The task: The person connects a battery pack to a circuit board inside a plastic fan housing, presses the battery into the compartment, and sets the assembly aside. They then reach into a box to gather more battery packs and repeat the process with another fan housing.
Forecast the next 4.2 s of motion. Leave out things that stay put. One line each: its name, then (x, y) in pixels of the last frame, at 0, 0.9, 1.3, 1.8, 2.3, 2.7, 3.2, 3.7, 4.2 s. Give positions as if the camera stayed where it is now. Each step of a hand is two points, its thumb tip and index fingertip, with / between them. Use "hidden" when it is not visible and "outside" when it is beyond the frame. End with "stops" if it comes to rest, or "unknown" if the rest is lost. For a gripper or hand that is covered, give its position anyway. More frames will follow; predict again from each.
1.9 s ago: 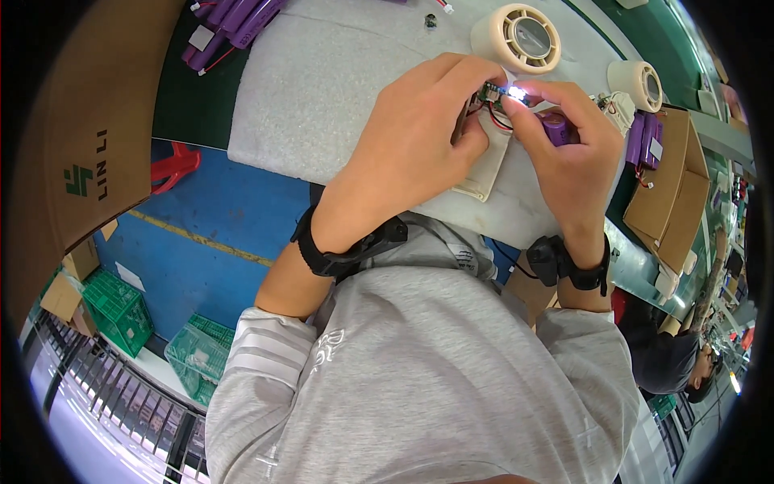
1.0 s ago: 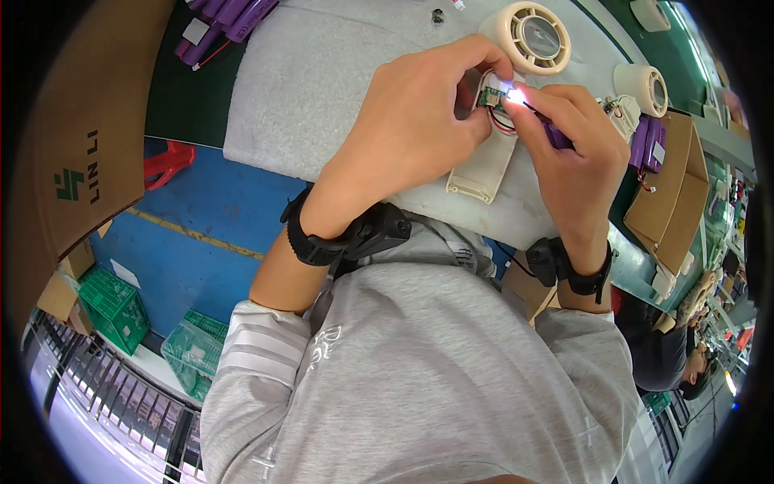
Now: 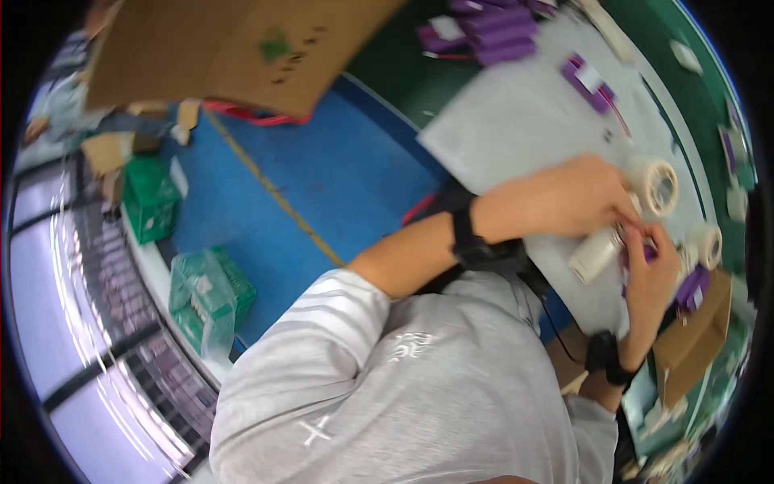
purple battery pack: (646, 253) (628, 258) (628, 265) (625, 260) (624, 265) (623, 259) (611, 302) (603, 287) (594, 261)
small green circuit board: (622, 230) (618, 221) (614, 227) (609, 216) (607, 217) (614, 219) (615, 224) (620, 227) (621, 230)
white adhesive backing paper: hidden (632, 260) (628, 267) (677, 309) (708, 343) hidden hidden hidden hidden
left hand: (609, 217)/(631, 218) (600, 224)/(623, 219) (597, 225)/(623, 222) (589, 214)/(615, 208) (589, 213)/(614, 206) (595, 219)/(621, 214) (603, 223)/(627, 215) (603, 224)/(630, 219) (605, 219)/(630, 222)
right hand: (627, 229)/(630, 228) (630, 276)/(636, 267) (622, 278)/(629, 272) (613, 268)/(618, 267) (706, 339)/(708, 341) (616, 265)/(629, 238) (605, 331)/(618, 243) (576, 313)/(619, 251) (570, 283)/(605, 244)

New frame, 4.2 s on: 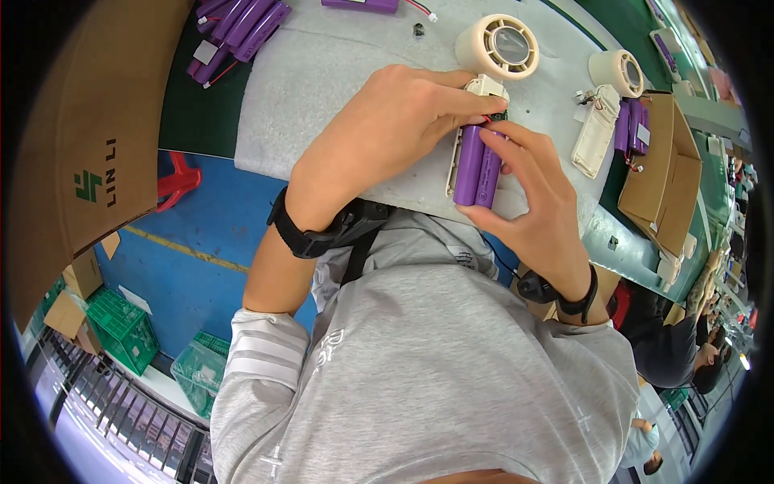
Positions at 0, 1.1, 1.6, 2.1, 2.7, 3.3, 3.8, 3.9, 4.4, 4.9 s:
cream plastic fan housing: (486, 104) (471, 102) (680, 65) stops
purple battery pack: (478, 167) (461, 150) (667, 61) stops
cream plastic fan housing: (603, 110) (603, 110) (603, 110) (599, 100) (536, 109) stops
purple battery pack: (360, 4) (360, 4) (360, 4) outside (582, 148) (535, 137) (531, 138) (529, 137) (520, 150) (539, 141)
small green circuit board: (582, 97) (582, 97) (578, 95) (574, 94) (530, 97) (478, 104) (472, 82) (473, 87) (485, 104) (475, 116)
left hand: (469, 115)/(502, 101) (460, 157)/(490, 98) (449, 115)/(462, 61) (411, 40)/outside (563, 126)/(574, 109) (475, 129)/(486, 90) (457, 112)/(492, 98) (457, 119)/(490, 106) (479, 131)/(496, 120) (480, 132)/(492, 120)
right hand: (471, 203)/(481, 141) (463, 193)/(480, 123) (546, 60)/(583, 19) (571, 123)/(605, 89) (561, 152)/(615, 106) (513, 126)/(513, 106) (505, 131)/(508, 117) (506, 129)/(508, 115) (495, 139)/(503, 133) (511, 124)/(516, 108)

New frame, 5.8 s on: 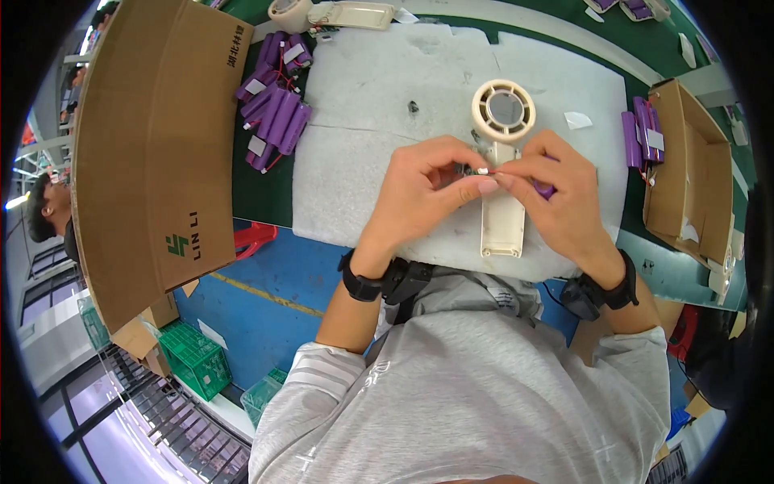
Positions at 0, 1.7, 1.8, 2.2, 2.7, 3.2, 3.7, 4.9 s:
purple battery pack: (543, 186) (532, 177) (530, 179) (531, 172) hidden hidden hidden (551, 196)
small green circuit board: (469, 169) (475, 165) (474, 165) (477, 158) (460, 160) (460, 157) (468, 163) (503, 177)
left hand: (481, 183)/(483, 170) (470, 187)/(469, 163) (470, 187)/(470, 163) (471, 186)/(470, 159) (450, 180)/(463, 145) (439, 172)/(447, 147) (451, 177)/(456, 158) (487, 193)/(499, 156)
right hand: (502, 183)/(502, 170) (495, 181)/(502, 176) (494, 181)/(502, 176) (493, 178)/(501, 175) (473, 174)/(477, 154) (473, 176)/(476, 147) (478, 179)/(477, 156) (513, 189)/(514, 167)

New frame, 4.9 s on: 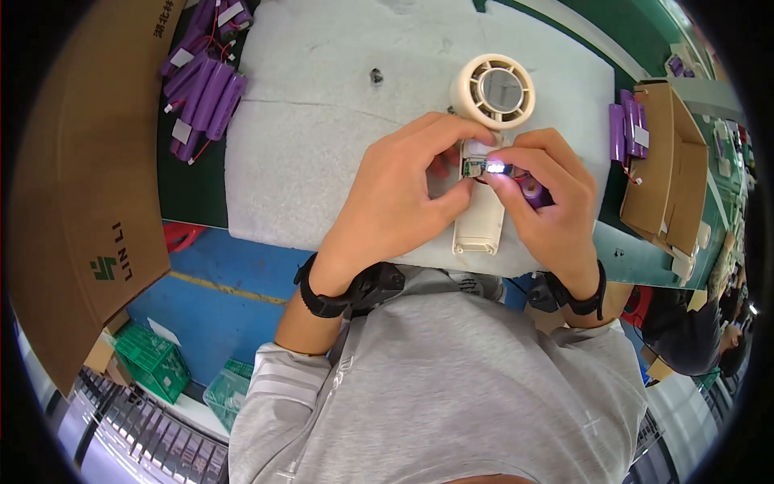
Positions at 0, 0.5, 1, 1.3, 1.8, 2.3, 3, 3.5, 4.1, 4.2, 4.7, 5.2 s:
cream plastic fan housing: (485, 152) (483, 156) (486, 161) (488, 170) (492, 162) stops
purple battery pack: (536, 190) (534, 192) (540, 196) (549, 200) (541, 193) (524, 194) (531, 189) (539, 202) (528, 258) (521, 255) (490, 231) (483, 220)
white adhesive backing paper: hidden hidden hidden (557, 202) (550, 194) (535, 195) (539, 187) hidden hidden hidden hidden hidden
left hand: (465, 184)/(483, 143) (470, 178)/(481, 143) (469, 164)/(501, 147) (473, 183)/(500, 166) (468, 174)/(497, 148) (455, 177)/(481, 147) (461, 174)/(487, 144) (464, 170)/(490, 143) (472, 180)/(493, 154) (470, 178)/(494, 155) (466, 177)/(498, 154) (469, 175)/(501, 153)
right hand: (494, 180)/(499, 157) (498, 170)/(499, 151) (516, 202)/(516, 149) (543, 214)/(543, 166) (551, 210)/(553, 203) (534, 216)/(542, 209) (543, 207)/(545, 198) (582, 216)/(602, 178) (527, 306)/(504, 208) (520, 303)/(503, 203) (490, 260)/(496, 199) (481, 253)/(495, 208)

